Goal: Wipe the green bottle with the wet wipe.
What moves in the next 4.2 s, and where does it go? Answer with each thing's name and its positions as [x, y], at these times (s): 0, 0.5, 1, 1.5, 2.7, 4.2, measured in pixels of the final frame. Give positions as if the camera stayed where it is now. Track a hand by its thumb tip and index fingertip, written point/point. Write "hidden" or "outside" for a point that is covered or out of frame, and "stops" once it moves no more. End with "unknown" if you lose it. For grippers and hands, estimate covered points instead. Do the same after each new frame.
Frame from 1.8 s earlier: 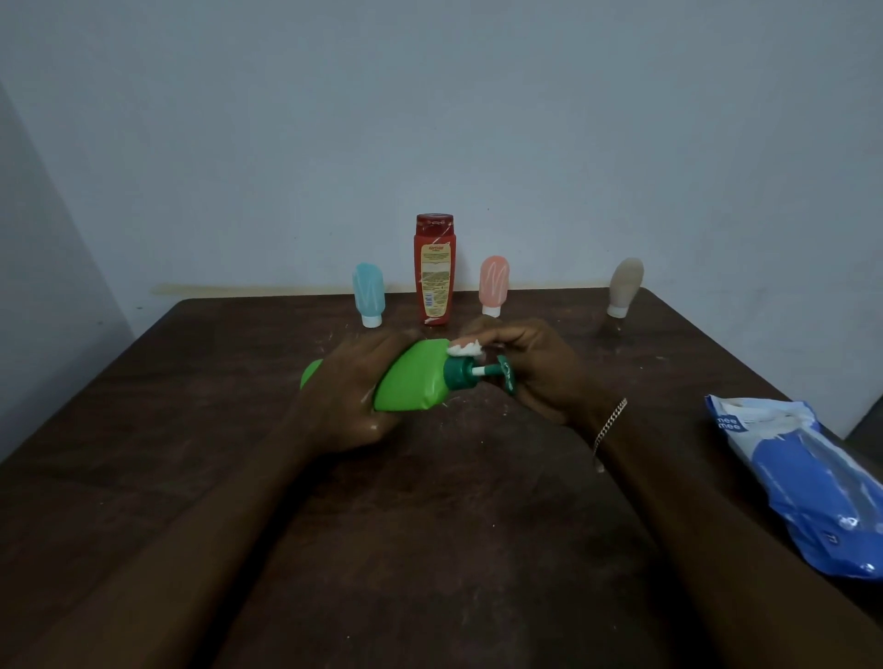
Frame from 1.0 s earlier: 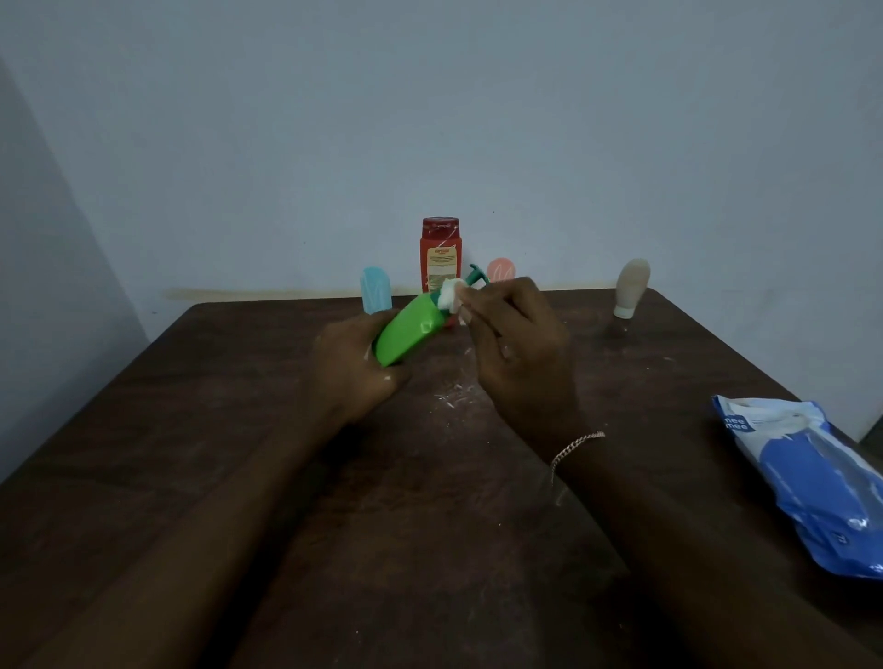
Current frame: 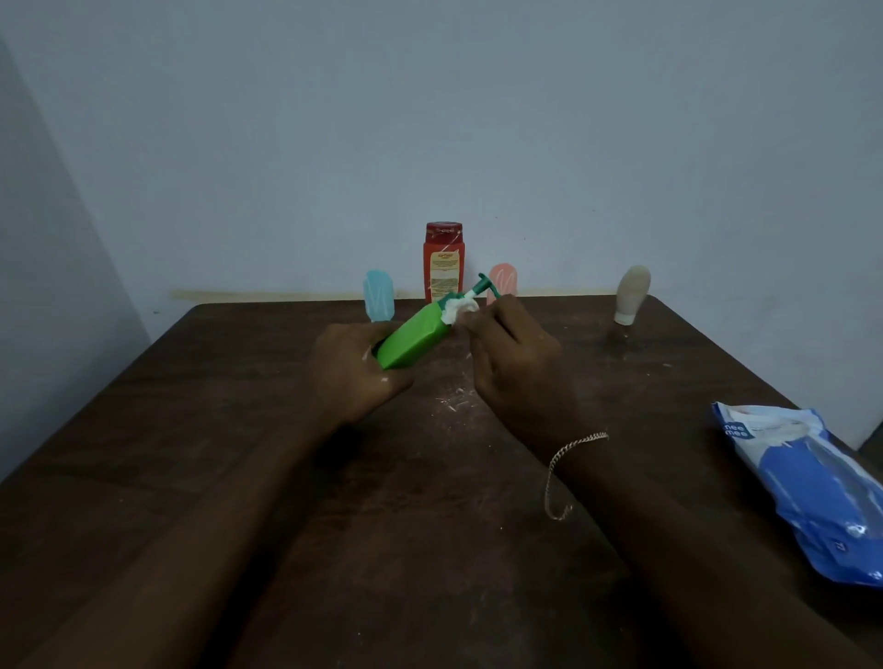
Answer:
green pump bottle: [397, 348] [389, 363] [381, 383] [372, 381] [363, 352] [405, 339]
crumpled white wet wipe: [458, 308] [473, 311] [487, 366] [474, 364] [476, 351] [493, 319]
left hand: [413, 367]/[406, 320] [413, 385]/[402, 323] [409, 415]/[405, 347] [397, 409]/[399, 343] [381, 368]/[378, 320] [448, 370]/[411, 315]
right hand: [474, 332]/[466, 316] [483, 331]/[482, 311] [495, 381]/[499, 351] [479, 372]/[477, 354] [471, 350]/[473, 344] [502, 311]/[494, 302]

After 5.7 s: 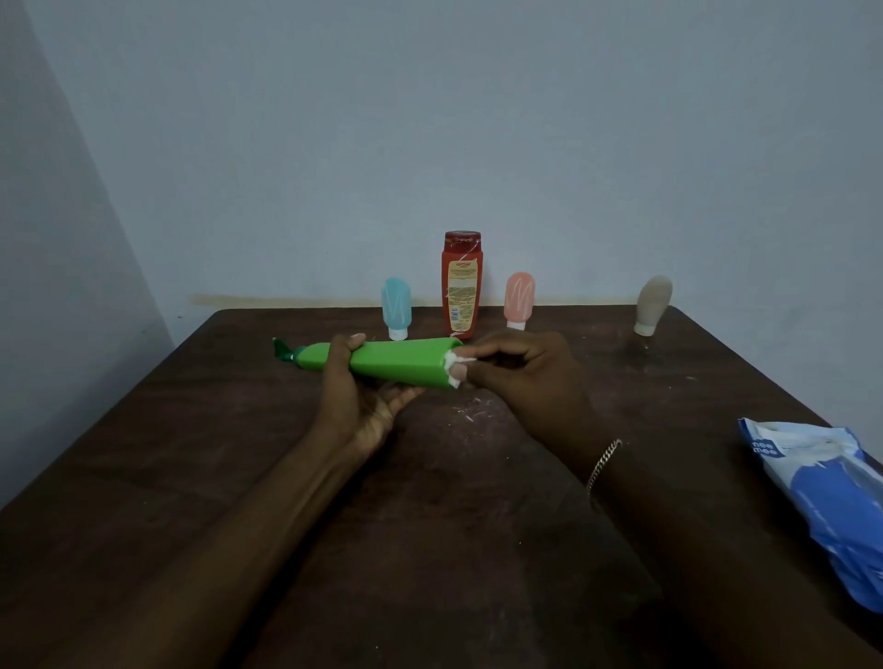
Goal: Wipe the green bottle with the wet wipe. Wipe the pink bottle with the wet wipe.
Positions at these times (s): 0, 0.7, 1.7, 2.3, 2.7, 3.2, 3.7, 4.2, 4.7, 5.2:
green pump bottle: [384, 360] [395, 373] [377, 366] [374, 374] [437, 344] [588, 253] [598, 272] stops
crumpled white wet wipe: [455, 367] [469, 349] [447, 374] [461, 401] [539, 362] [628, 354] [624, 358] [623, 359] [619, 360] [613, 357]
left hand: [372, 337]/[390, 344] [387, 346]/[404, 354] [367, 344]/[382, 349] [373, 340]/[382, 346] [455, 308]/[444, 309] [612, 241]/[594, 205] [612, 262]/[598, 237] [596, 274]/[580, 241] [541, 338]/[517, 326] [534, 323]/[498, 305]
right hand: [462, 370]/[463, 350] [478, 353]/[473, 330] [453, 381]/[449, 361] [469, 406]/[462, 393] [535, 363]/[546, 364] [625, 359]/[619, 344] [623, 366]/[619, 345] [624, 367]/[618, 347] [617, 368]/[613, 349] [613, 363]/[615, 347]

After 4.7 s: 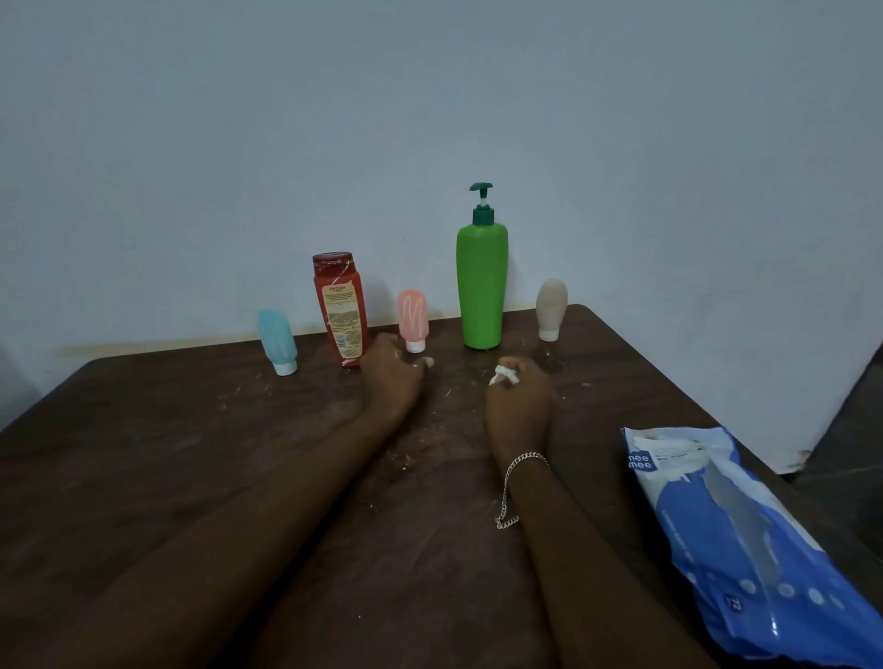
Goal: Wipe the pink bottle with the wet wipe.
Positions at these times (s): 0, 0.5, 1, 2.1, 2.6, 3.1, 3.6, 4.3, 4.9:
small pink bottle with white cap: [413, 319] [412, 312] [406, 353] [331, 431] [333, 433] [327, 432] [328, 434] [332, 436] [337, 434]
crumpled white wet wipe: [504, 375] [499, 373] [471, 373] [364, 428] [356, 435] [333, 441] [340, 434] [354, 423] [378, 414]
left hand: [430, 358]/[405, 348] [431, 340]/[392, 325] [415, 386]/[394, 364] [325, 454]/[313, 424] [327, 457]/[311, 435] [325, 456]/[311, 442] [327, 461]/[311, 439] [328, 466]/[310, 442] [333, 457]/[314, 432]
right hand: [502, 384]/[497, 364] [498, 379]/[500, 361] [471, 372]/[464, 369] [368, 425]/[368, 414] [359, 430]/[354, 423] [340, 440]/[336, 429] [348, 430]/[345, 420] [356, 419]/[354, 410] [378, 407]/[376, 402]

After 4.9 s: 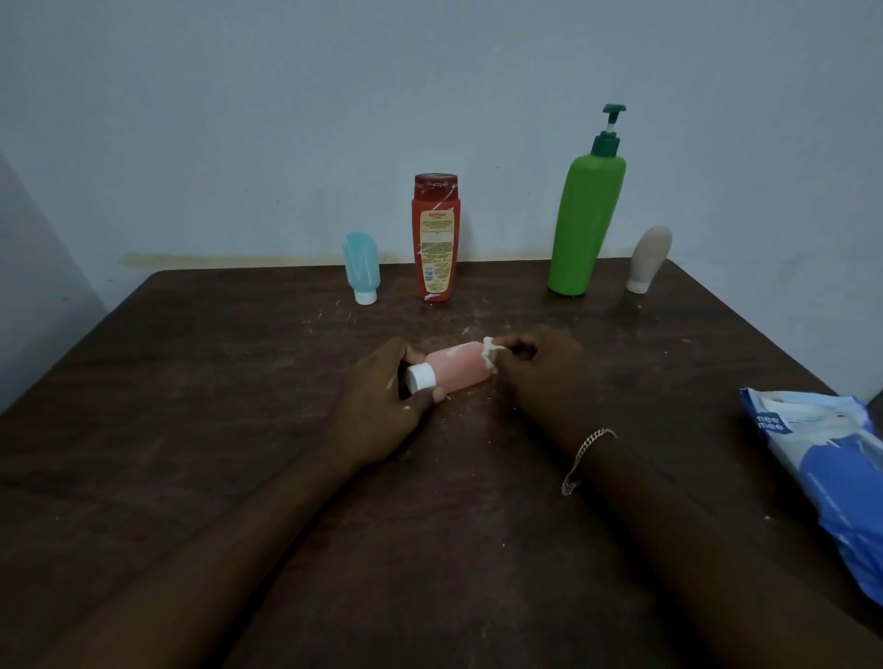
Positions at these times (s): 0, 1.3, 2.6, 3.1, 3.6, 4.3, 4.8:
crumpled white wet wipe: [491, 352] [460, 352] [483, 366] [468, 372] [488, 367] [481, 351] [457, 356]
right hand: [493, 345]/[488, 340] [465, 357]/[457, 334] [488, 363]/[484, 345] [473, 371]/[465, 356] [491, 368]/[485, 352] [491, 351]/[482, 331] [463, 368]/[452, 343]

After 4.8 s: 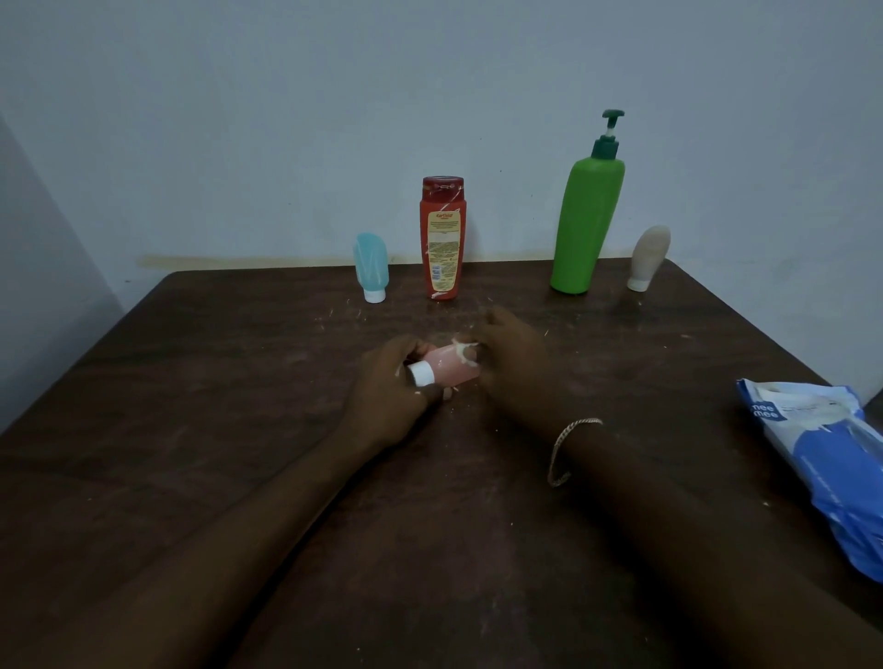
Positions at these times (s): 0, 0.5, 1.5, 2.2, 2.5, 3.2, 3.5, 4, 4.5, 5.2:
small pink bottle with white cap: [448, 366] [454, 362] [445, 359] [440, 361] [431, 360] [447, 336] [448, 344] [439, 315] [435, 332] [424, 343]
crumpled white wet wipe: [465, 350] [492, 349] [463, 347] [455, 370] [430, 346] [500, 337] [489, 328] [473, 332] [491, 317] [470, 331]
left hand: [450, 389]/[436, 355] [452, 390]/[440, 351] [450, 380]/[436, 350] [429, 380]/[431, 353] [443, 374]/[443, 354] [442, 345]/[428, 325] [443, 350]/[432, 331] [421, 332]/[422, 323] [430, 335]/[416, 323] [446, 351]/[432, 340]
right hand: [471, 362]/[460, 338] [495, 350]/[488, 330] [472, 359]/[458, 330] [455, 382]/[446, 351] [444, 383]/[429, 352] [499, 335]/[494, 324] [496, 329]/[489, 311] [474, 339]/[473, 322] [495, 325]/[496, 306] [475, 337]/[473, 310]

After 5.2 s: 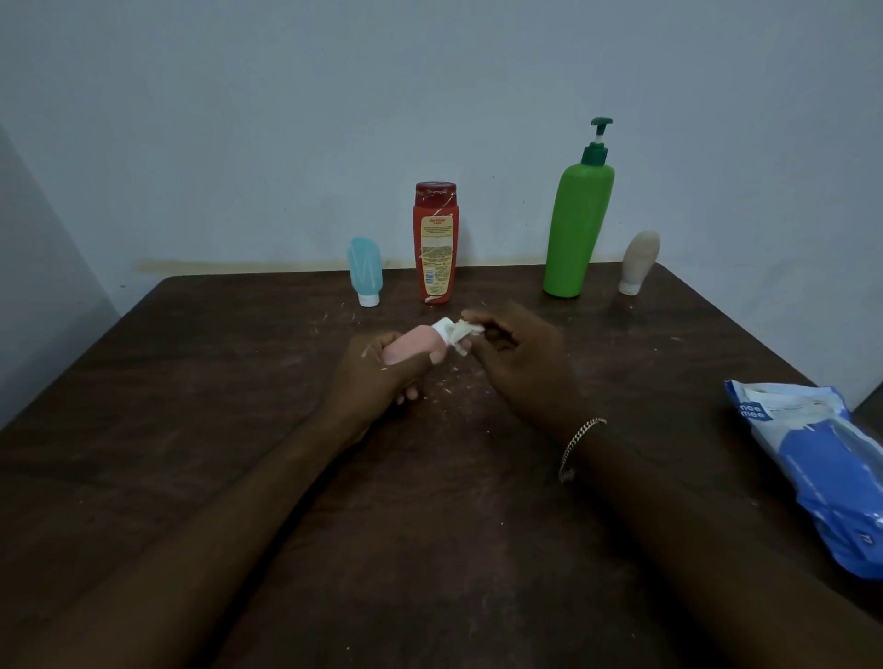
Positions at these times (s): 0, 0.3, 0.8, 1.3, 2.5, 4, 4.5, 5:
small pink bottle with white cap: [417, 345] [441, 368] [444, 376] [432, 351] [417, 359] [416, 361] [426, 368] [428, 361]
crumpled white wet wipe: [462, 332] [463, 342] [472, 349] [475, 321] [469, 343] [466, 334] [464, 331] [487, 332]
left hand: [439, 352]/[425, 342] [446, 384]/[442, 354] [456, 393]/[450, 366] [443, 360]/[441, 342] [417, 364]/[430, 345] [416, 362]/[431, 344] [427, 366]/[440, 351] [431, 360]/[433, 348]
right hand: [467, 339]/[465, 312] [476, 348]/[470, 338] [484, 349]/[466, 343] [484, 340]/[461, 325] [479, 348]/[472, 335] [469, 347]/[463, 324] [475, 340]/[472, 326] [493, 337]/[494, 337]

